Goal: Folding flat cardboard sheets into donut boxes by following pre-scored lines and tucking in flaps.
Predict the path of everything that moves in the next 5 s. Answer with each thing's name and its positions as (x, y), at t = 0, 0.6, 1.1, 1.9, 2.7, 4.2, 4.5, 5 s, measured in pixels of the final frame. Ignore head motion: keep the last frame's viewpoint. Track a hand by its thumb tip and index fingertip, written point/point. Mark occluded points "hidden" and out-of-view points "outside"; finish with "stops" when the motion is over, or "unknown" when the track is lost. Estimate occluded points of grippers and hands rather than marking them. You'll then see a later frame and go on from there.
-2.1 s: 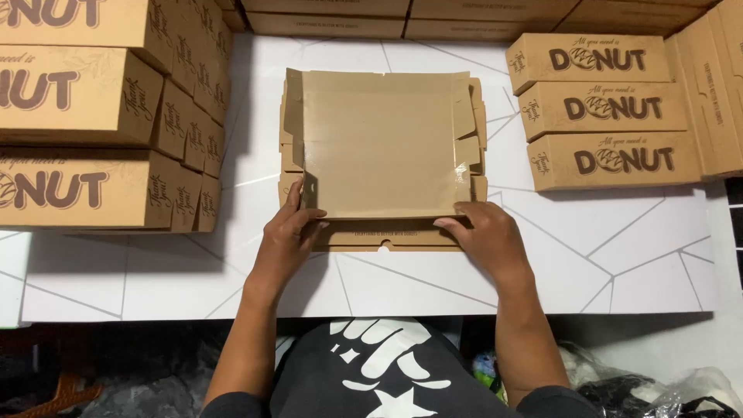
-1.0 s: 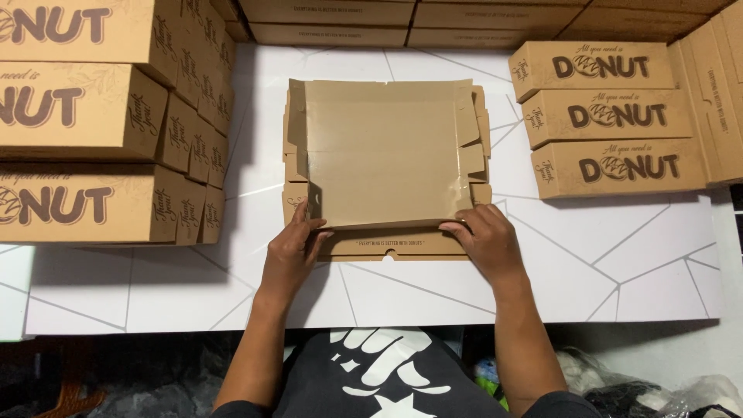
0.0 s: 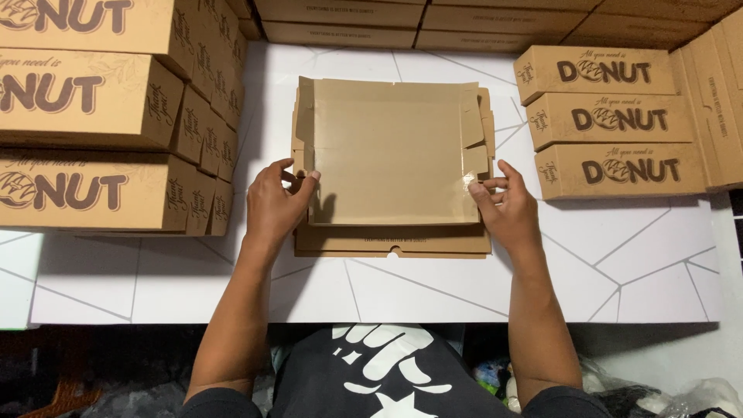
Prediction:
brown cardboard donut box: (392, 154) (393, 154) (397, 153) (398, 150) (400, 158) (409, 145) (400, 138) (396, 132)
left hand: (315, 174)/(291, 162) (317, 174)/(306, 150) (321, 168)/(313, 149) (315, 109)/(310, 102) (312, 164)/(319, 149) (325, 177)/(321, 166) (334, 186)/(322, 172) (318, 178)/(324, 183)
right hand: (472, 185)/(502, 164) (470, 189)/(479, 156) (478, 174)/(475, 156) (400, 228)/(398, 206) (390, 232)/(395, 205) (340, 183)/(358, 190) (332, 170)/(332, 174) (327, 182)/(325, 170)

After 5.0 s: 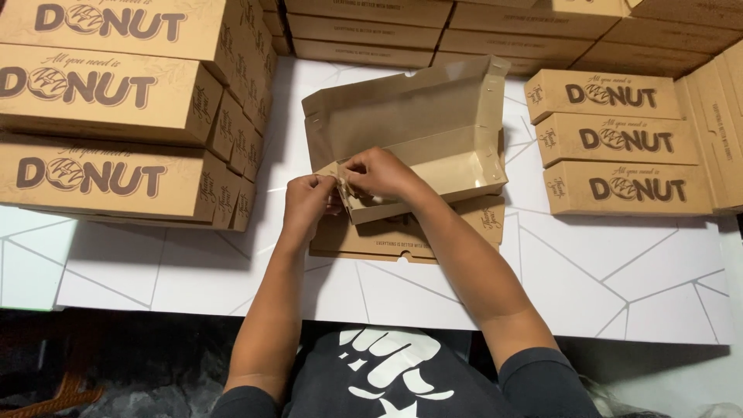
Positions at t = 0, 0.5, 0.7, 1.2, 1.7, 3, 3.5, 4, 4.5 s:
left hand: (336, 186)/(341, 190) (336, 169)/(337, 179) (336, 164)/(338, 175) (343, 165)/(341, 175) (345, 164)/(343, 174) (341, 169)/(336, 165) (339, 170)/(338, 166) (341, 171)/(337, 163) (352, 179)/(341, 161)
right hand: (346, 187)/(344, 177) (349, 189)/(342, 172) (348, 191)/(340, 174) (349, 178)/(340, 172) (346, 182)/(339, 172) (347, 202)/(357, 200) (343, 192)/(356, 199) (344, 195)/(351, 202) (346, 201)/(352, 206)

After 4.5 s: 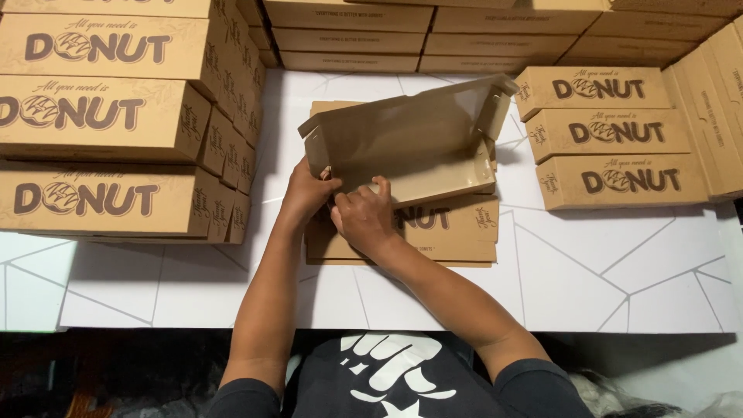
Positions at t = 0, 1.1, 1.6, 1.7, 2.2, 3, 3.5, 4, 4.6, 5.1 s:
brown cardboard donut box: (404, 146) (397, 185) (399, 189) (397, 187) (397, 186) (389, 143) (392, 151) (391, 163) (389, 159) (382, 144)
left hand: (345, 184)/(334, 166) (304, 181)/(267, 172) (370, 222)/(376, 219) (367, 222)/(373, 220) (453, 202)/(425, 216) (471, 203)/(469, 183) (480, 179)/(453, 172) (466, 169)/(455, 173) (454, 177)/(454, 172) (444, 176)/(442, 182)
right hand: (340, 205)/(347, 210) (430, 216)/(425, 209) (432, 213)/(436, 205) (473, 203)/(475, 202) (473, 192)/(475, 170) (464, 135)/(473, 148) (475, 147)/(479, 153) (476, 167)/(472, 165) (474, 169)/(475, 175) (464, 158)/(472, 163)

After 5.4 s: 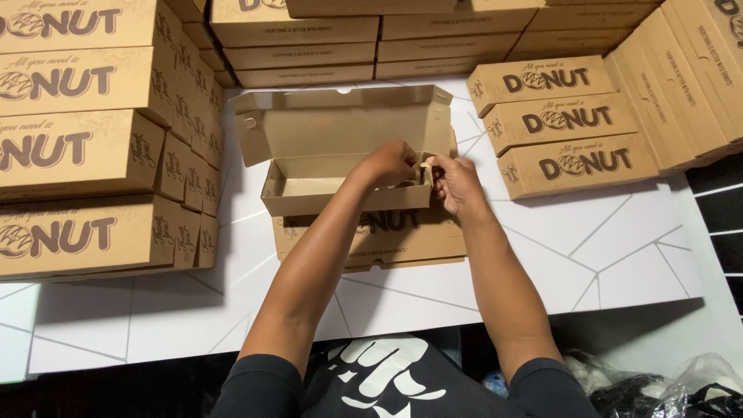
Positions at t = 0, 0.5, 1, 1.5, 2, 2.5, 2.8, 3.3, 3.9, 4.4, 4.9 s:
brown cardboard donut box: (346, 153) (350, 160) (350, 160) (373, 170) (369, 172) (369, 173) (366, 175) (368, 184) stops
left hand: (414, 178)/(412, 182) (417, 171)/(416, 167) (421, 166)/(418, 160) (331, 176)/(334, 177) (294, 188)/(289, 193) (288, 188)/(287, 195) (288, 189)/(286, 197) (289, 199)/(286, 202) (294, 198)/(292, 194) (294, 203)/(293, 202) (287, 199)/(287, 188)
right hand: (427, 160)/(435, 164) (425, 168)/(429, 173) (423, 164)/(426, 173) (445, 177)/(450, 189) (449, 177)/(453, 190) (452, 180)/(452, 189) (451, 183)/(451, 194) (453, 193)/(457, 204) (455, 197)/(457, 200) (447, 185)/(449, 179) (451, 193)/(454, 208)

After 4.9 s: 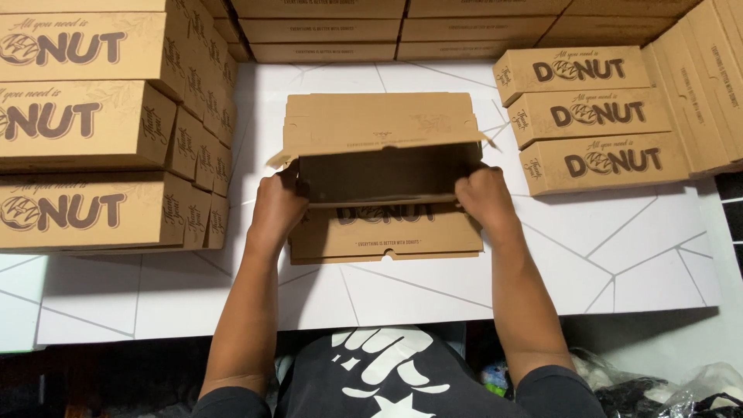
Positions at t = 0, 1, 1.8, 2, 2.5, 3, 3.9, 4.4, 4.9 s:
brown cardboard donut box: (383, 173) (378, 176) (377, 179) (377, 176) (378, 178) (377, 179) (365, 172) (355, 165) (361, 149)
left hand: (298, 182)/(298, 171) (303, 206)/(302, 196) (340, 208)/(345, 188) (336, 206)/(340, 191) (328, 210)/(335, 192) (326, 210)/(336, 194) (391, 202)/(408, 188) (399, 166)/(412, 153) (418, 130)/(417, 136)
right hand: (468, 185)/(469, 201) (462, 202)/(464, 154) (391, 205)/(389, 198) (380, 201)/(374, 196) (429, 206)/(421, 180) (431, 209)/(424, 180) (426, 224)/(414, 187) (426, 208)/(441, 149) (451, 164)/(452, 188)

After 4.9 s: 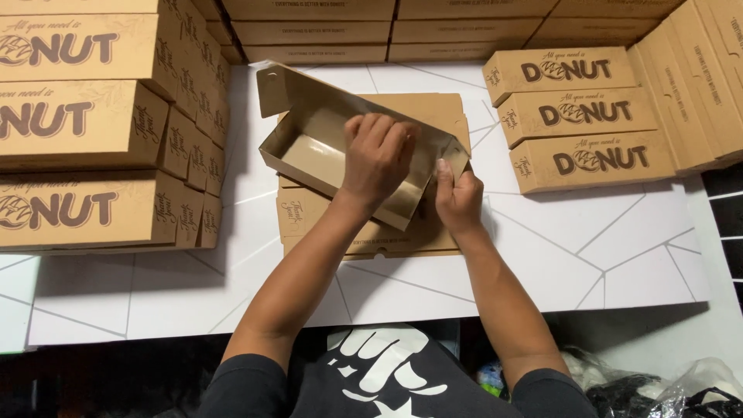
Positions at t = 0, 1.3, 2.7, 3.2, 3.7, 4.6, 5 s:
brown cardboard donut box: (354, 149) (347, 136) (336, 142) stops
left hand: (409, 129)/(408, 135) (437, 133)/(430, 138) (413, 154)/(414, 147) (412, 153)/(413, 148) (408, 154)/(413, 152) (410, 161)/(400, 174) (419, 168)/(413, 158)
right hand: (443, 163)/(444, 187) (434, 158)/(428, 155) (429, 153)/(430, 154) (423, 153)/(426, 150) (426, 155)/(427, 153) stops

